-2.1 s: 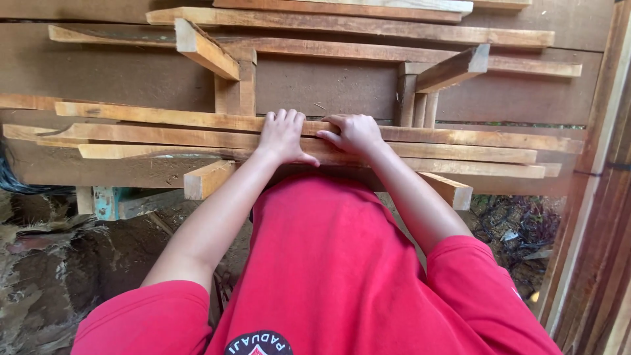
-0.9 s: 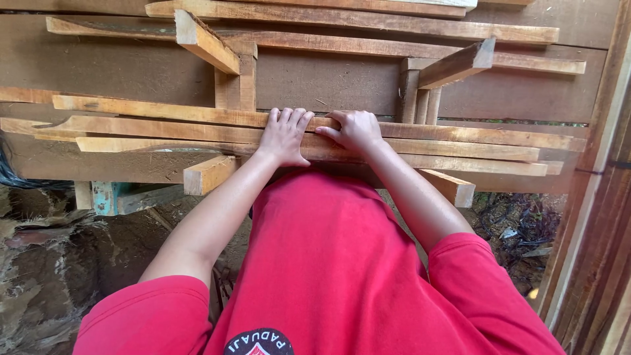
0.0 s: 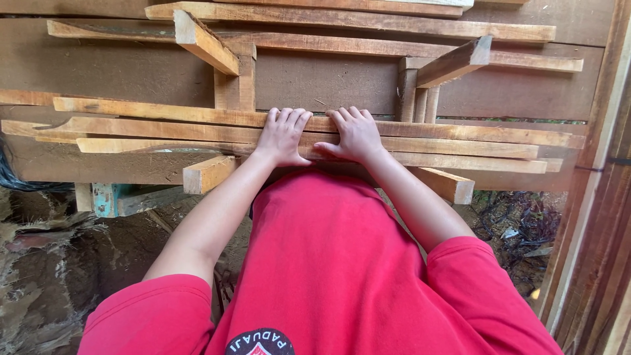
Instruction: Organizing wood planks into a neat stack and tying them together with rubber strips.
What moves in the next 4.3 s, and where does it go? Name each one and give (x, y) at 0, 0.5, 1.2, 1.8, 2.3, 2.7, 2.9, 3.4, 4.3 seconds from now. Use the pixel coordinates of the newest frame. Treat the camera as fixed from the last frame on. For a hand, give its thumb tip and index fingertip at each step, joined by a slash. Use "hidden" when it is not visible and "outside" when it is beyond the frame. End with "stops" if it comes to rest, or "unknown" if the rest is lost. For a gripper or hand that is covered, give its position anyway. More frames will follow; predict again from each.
left hand: (307, 162)/(309, 112) (306, 165)/(308, 110) (321, 164)/(312, 115) (317, 152)/(312, 115) (292, 161)/(305, 117) (298, 163)/(304, 115) (301, 166)/(304, 113) (312, 144)/(302, 117) (318, 150)/(305, 110)
right hand: (318, 145)/(328, 114) (321, 145)/(330, 121) (318, 136)/(328, 120) (319, 136)/(329, 125) (318, 132)/(329, 126) (315, 139)/(328, 126) (316, 126)/(324, 126) stops

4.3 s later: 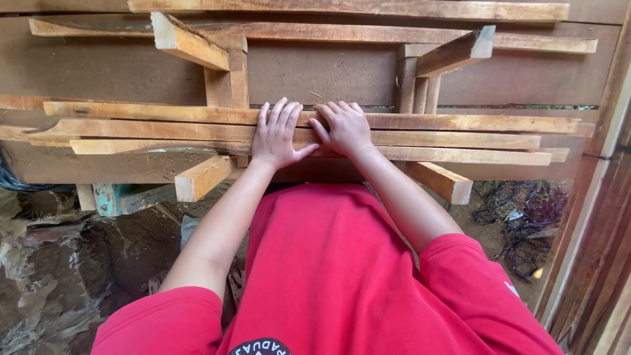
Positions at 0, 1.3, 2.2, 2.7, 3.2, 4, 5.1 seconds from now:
stack of long wooden planks: (308, 135) (320, 132) (318, 129) (326, 127) (337, 126) (350, 125) (341, 126)
left hand: (315, 147)/(300, 107) (337, 131)/(325, 103) (414, 121)/(393, 106) (413, 121)/(393, 107) (414, 121)/(392, 108) (421, 130)/(402, 111) (422, 124)/(401, 111)
right hand: (313, 122)/(316, 107) (379, 103)/(381, 82) (519, 125)/(511, 130) (525, 131)/(517, 137) (521, 156)/(528, 139) (537, 139)/(535, 137) (537, 130)/(533, 133)

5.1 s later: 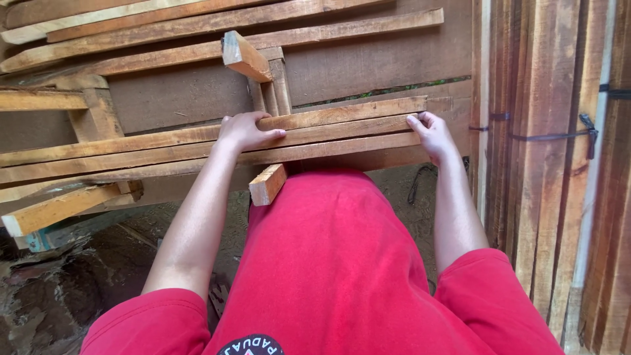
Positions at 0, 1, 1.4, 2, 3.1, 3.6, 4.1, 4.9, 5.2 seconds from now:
left hand: (283, 133)/(273, 121) (275, 131)/(270, 123) (279, 131)/(272, 121) (281, 129)/(275, 119) (289, 147)/(287, 120) (296, 167)/(289, 118) (238, 126)/(228, 128) (236, 121)/(234, 130) (236, 121)/(234, 128)
right hand: (408, 117)/(409, 121) (434, 97)/(430, 94) (417, 100)/(412, 97) (405, 114)/(425, 97) (421, 95)/(411, 100) (427, 97)/(413, 104) (425, 99)/(414, 100) (414, 95)/(408, 103) (414, 97)/(406, 104)

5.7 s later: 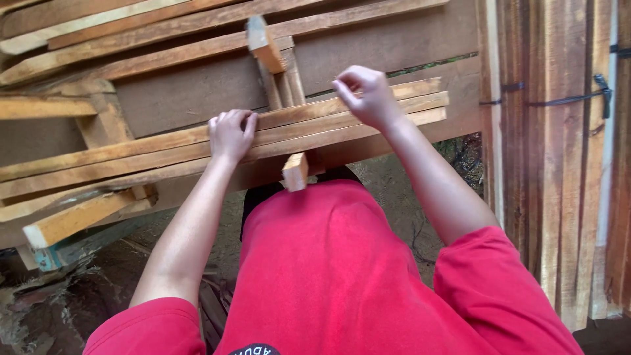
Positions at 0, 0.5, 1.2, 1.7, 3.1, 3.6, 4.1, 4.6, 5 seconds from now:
stack of long wooden planks: (202, 151) (214, 137) (215, 143) (205, 145) (186, 130) (197, 121) (144, 142) (155, 130) (181, 123)
left hand: (254, 117)/(250, 117) (205, 119)/(198, 119) (220, 169)/(195, 118) (203, 164)/(198, 160) (189, 145)/(186, 143) (198, 114)/(175, 92) (170, 113)/(165, 93) (109, 169)/(80, 146) (109, 167)/(79, 145)
right hand: (335, 83)/(336, 87) (224, 125)/(250, 103) (200, 136)/(240, 125) (241, 147)/(244, 159) (230, 140)/(232, 146) (208, 107)/(220, 84) (140, 121)/(123, 116) (116, 148)/(107, 132) (113, 149)/(101, 139)

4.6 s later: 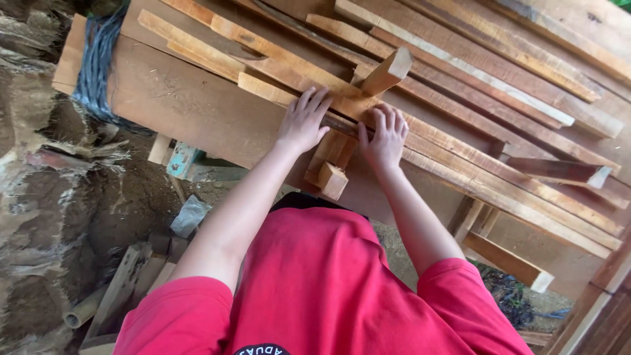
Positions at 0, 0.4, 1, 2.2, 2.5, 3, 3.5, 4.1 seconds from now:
stack of long wooden planks: (396, 135) (399, 139) (417, 130) stops
black rubber strip: hidden hidden hidden (122, 71) (113, 62) (163, 7) (333, 32) (363, 51)
left hand: (327, 130)/(331, 99) (327, 127)/(328, 97) (212, 90)/(213, 87) (119, 82)/(115, 80) (121, 77)/(117, 77) (176, 86)/(177, 84) (305, 90)/(285, 58) (318, 84)/(299, 63)
right hand: (358, 124)/(372, 111) (358, 123)/(365, 112) (221, 45)/(219, 42) (114, 70)/(130, 70) (105, 66)/(120, 73) (159, 6)/(164, 15) (329, 35)/(333, 39) (358, 54)/(351, 30)

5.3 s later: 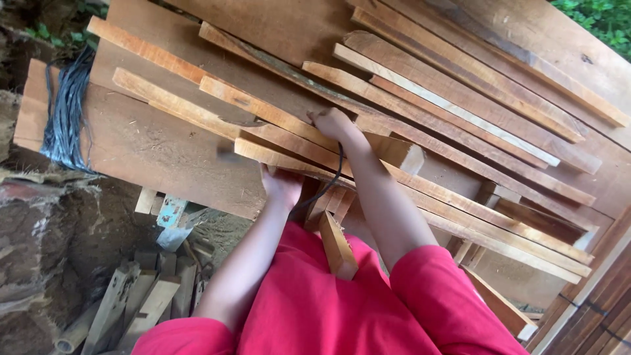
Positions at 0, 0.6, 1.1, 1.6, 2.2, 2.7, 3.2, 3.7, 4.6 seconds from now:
black rubber strip: (340, 148) (330, 158) (329, 136) (336, 113) (310, 118) (320, 136) (321, 140) (321, 138) (321, 131)
left hand: (261, 165)/(285, 155) (306, 190)/(310, 183) (307, 179)/(317, 188) (320, 158)/(322, 178) (335, 115)/(332, 116) (311, 143)/(306, 140) (324, 139)/(325, 141) (327, 143)/(325, 139) (331, 126)/(328, 127)
right hand: (309, 115)/(316, 121) (338, 155)/(334, 148) (343, 121)/(334, 126) (334, 114)/(327, 117) (323, 149)/(325, 151) (326, 138)/(328, 151) (330, 132)/(329, 140) (331, 130)/(337, 129) (329, 134)/(328, 134)

